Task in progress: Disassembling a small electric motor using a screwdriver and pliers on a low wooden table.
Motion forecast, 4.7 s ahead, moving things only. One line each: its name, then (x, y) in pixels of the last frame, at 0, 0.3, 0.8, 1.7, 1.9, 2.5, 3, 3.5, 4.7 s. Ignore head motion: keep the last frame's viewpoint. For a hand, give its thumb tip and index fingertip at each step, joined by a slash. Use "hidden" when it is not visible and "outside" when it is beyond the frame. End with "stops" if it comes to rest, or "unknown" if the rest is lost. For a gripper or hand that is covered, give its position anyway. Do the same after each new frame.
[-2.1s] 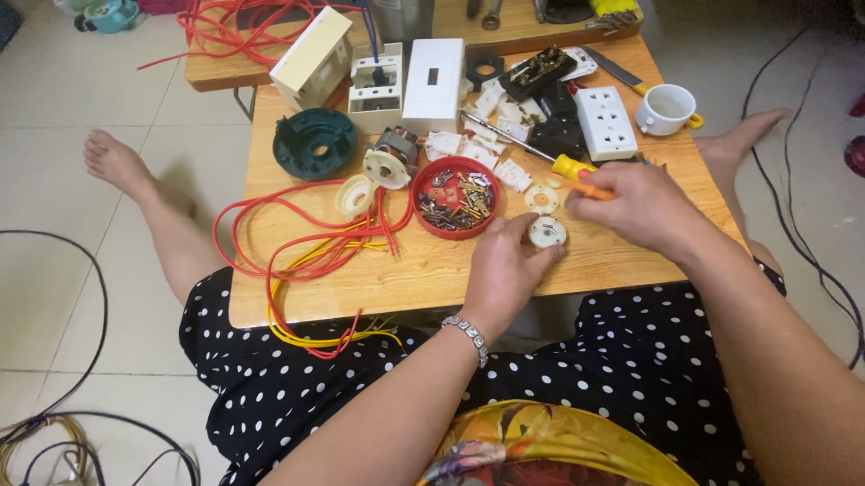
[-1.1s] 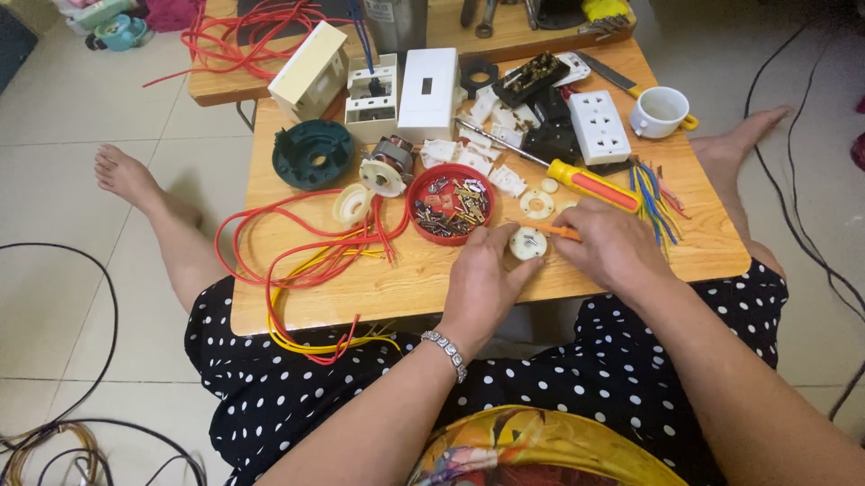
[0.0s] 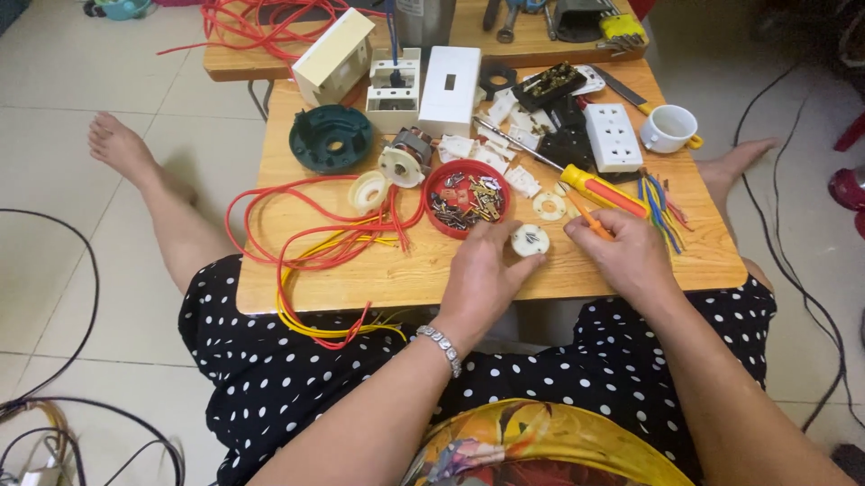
small orange screwdriver: (592, 221) (574, 223) (577, 223) (578, 221) (577, 221) (578, 220) (607, 223) (596, 210) (494, 198)
round white switch part with metal contacts: (530, 240) (456, 187) (326, 185) stops
cream plastic cup-shaped cover: (368, 192) (368, 192) (368, 192) (368, 192) (368, 186) (318, 128) (334, 136) stops
small cream plastic cap: hidden hidden hidden hidden hidden hidden hidden (583, 217) (469, 214)
left hand: (542, 264)/(519, 226) (475, 206)/(442, 175) (344, 196)/(312, 181) (363, 195)/(341, 173) (380, 205)/(368, 195) (337, 143)/(330, 136) (322, 152)/(304, 130) (489, 218)/(490, 193) (479, 222)/(476, 200)
right hand: (574, 238)/(574, 235) (556, 242)/(558, 237) (555, 236)/(559, 233) (559, 234)/(561, 233) (558, 235)/(561, 233) (559, 234)/(564, 231) (584, 219)/(584, 217) (573, 229)/(589, 209) (487, 215)/(489, 231)

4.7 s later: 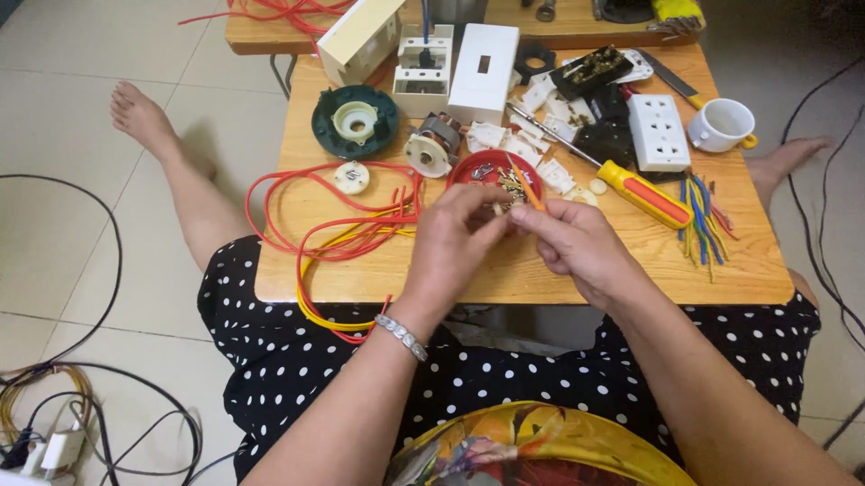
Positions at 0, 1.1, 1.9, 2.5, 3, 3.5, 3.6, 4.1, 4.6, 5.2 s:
small orange screwdriver: (531, 196) (636, 176) (617, 197) (565, 148) (557, 124) (557, 117) (555, 114) (573, 115) (626, 148) (594, 192)
small cream plastic cap: (500, 209) (376, 90) (376, 90) (376, 90) (376, 90) (369, 86) (370, 86) (362, 99) (353, 111) (353, 111)
left hand: (515, 222)/(513, 198) (370, 143)/(358, 107) (527, 217)/(537, 187) (519, 174)/(525, 156) (364, 101)/(352, 71) (368, 89)/(354, 77) (370, 92)/(359, 81) (353, 84)/(346, 86) (333, 97)/(329, 88) (513, 239)/(513, 219)
right hand: (522, 214)/(523, 230) (607, 195)/(617, 187) (608, 210)/(611, 190) (539, 162)/(541, 171) (537, 139)/(538, 148) (536, 133)/(531, 138) (535, 131)/(528, 137) (550, 129)/(545, 132) (608, 161)/(607, 165) (564, 219)/(593, 204)

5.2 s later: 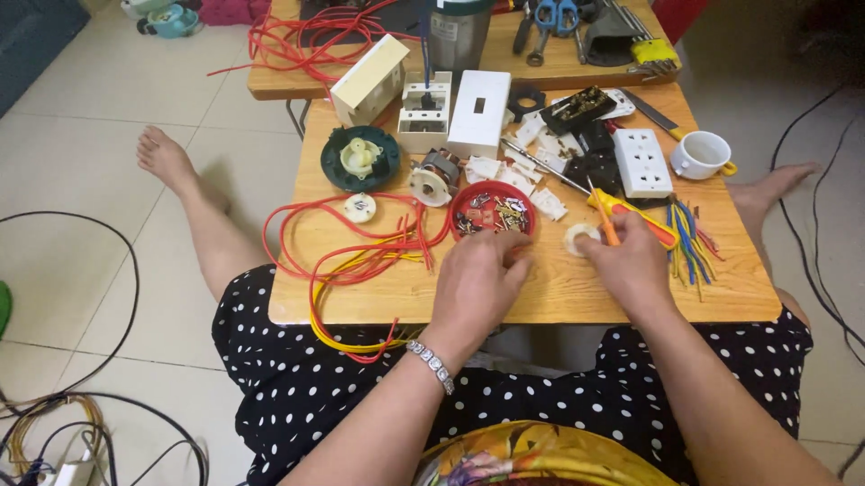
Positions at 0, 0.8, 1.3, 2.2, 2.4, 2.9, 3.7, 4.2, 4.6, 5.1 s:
small orange screwdriver: (605, 220) (549, 212) (602, 214) (604, 235) (624, 229) (605, 218) stops
flat cream plastic ring: (581, 239) (332, 209) (336, 213) (348, 221) stops
round red dish of screws: (492, 216) (492, 216) (492, 216) (547, 247) stops
left hand: (528, 265)/(527, 245) (353, 221)/(320, 196) (396, 197)/(384, 165) (522, 257)/(516, 222) (521, 256)/(518, 236) (530, 261)/(528, 249) (538, 252)/(533, 229) (542, 243)/(536, 224) (537, 243)/(531, 219) (539, 236)/(539, 213)
right hand: (575, 245)/(604, 232) (531, 224)/(531, 227) (583, 229)/(583, 227) (585, 253)/(587, 239) (607, 235)/(603, 235) (607, 238)/(594, 242) stops

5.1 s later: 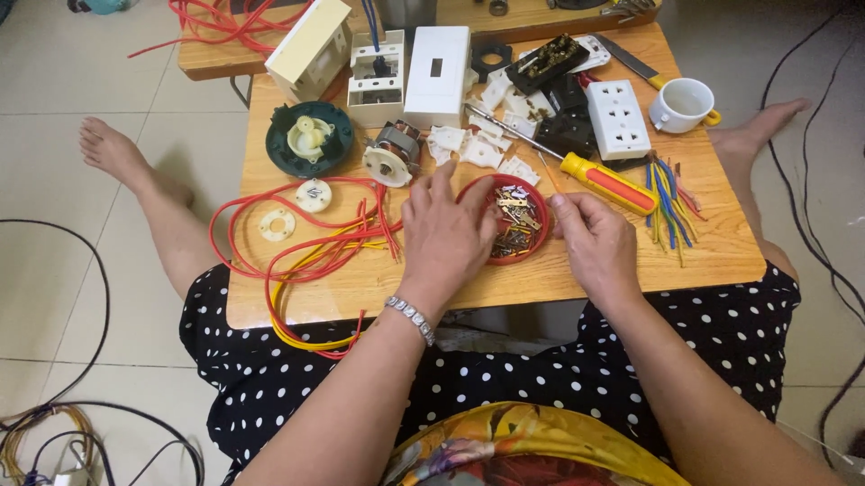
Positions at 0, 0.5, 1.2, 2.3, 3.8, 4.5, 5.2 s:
small orange screwdriver: (551, 181) (549, 178) (552, 180) (551, 179) (554, 215) (490, 211) (472, 196)
round red dish of screws: (501, 219) (501, 219) (501, 219) (501, 219) (496, 234) stops
small electric motor: (392, 154) (392, 154) (392, 154) (392, 154) (428, 178) (426, 175) (422, 174)
left hand: (489, 209)/(489, 184) (478, 213)/(479, 193) (465, 217)/(466, 210) (441, 198)/(411, 138) (448, 197)/(425, 152) (449, 203)/(407, 151) (439, 192)/(404, 159)
right hand: (557, 201)/(548, 209) (556, 202)/(547, 209) (559, 200)/(551, 210) (557, 201)/(550, 211) (541, 229)/(542, 219) (508, 234)/(497, 217) (485, 217)/(476, 212)

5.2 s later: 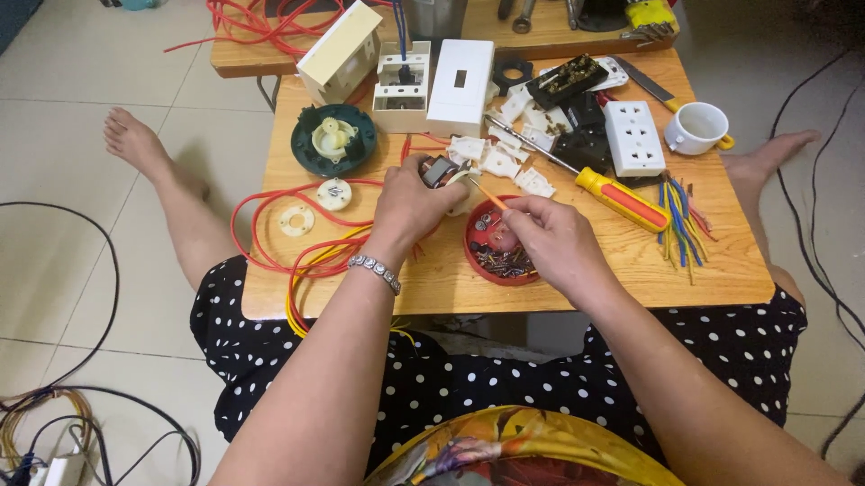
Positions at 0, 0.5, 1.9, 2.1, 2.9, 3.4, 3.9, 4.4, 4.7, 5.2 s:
small orange screwdriver: (493, 200) (504, 214) (496, 204) (524, 216) (527, 221) (514, 215) (514, 212) (525, 219) (514, 213) (526, 219)
small electric motor: (445, 175) (446, 175) (446, 173) (458, 172) stops
left hand: (460, 194)/(426, 160) (462, 196)/(429, 159) (472, 196)/(427, 141) (484, 199)/(439, 133) (489, 203)/(448, 132) (482, 203)/(447, 130) (481, 202)/(444, 127) (482, 202)/(445, 123) (476, 204)/(445, 124) (475, 205)/(446, 124)
right hand: (505, 221)/(495, 215) (506, 209)/(497, 217) (515, 221)/(503, 216) (529, 241)/(527, 214) (518, 246)/(521, 212) (535, 232)/(518, 219) (535, 235)/(523, 218) (526, 244)/(523, 215) (532, 245)/(525, 220) (530, 246)/(530, 217)

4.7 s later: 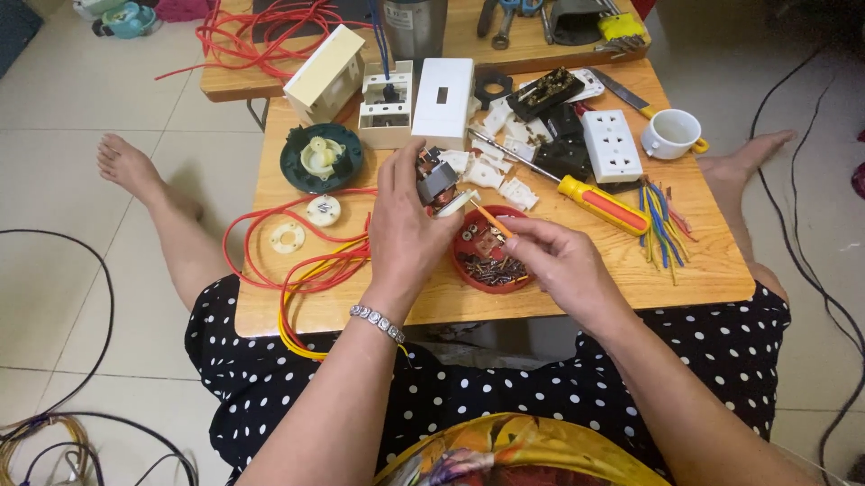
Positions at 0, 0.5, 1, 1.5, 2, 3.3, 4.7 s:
small orange screwdriver: (495, 221) (506, 226) (496, 222) (497, 228) (523, 236) (491, 206) (493, 218)
small electric motor: (439, 182) (441, 183) (442, 184) (442, 183) (419, 184) (429, 179) (437, 189)
left hand: (456, 214)/(422, 139) (455, 215)/(423, 139) (455, 215)/(425, 136) (454, 216)/(425, 139) (448, 202)/(391, 152) (455, 200)/(394, 145) (470, 205)/(422, 147)
right hand: (513, 251)/(505, 228) (512, 253)/(510, 224) (510, 245)/(507, 222) (504, 253)/(503, 224) (528, 257)/(526, 235) (515, 225)/(504, 218) (510, 243)/(506, 230)

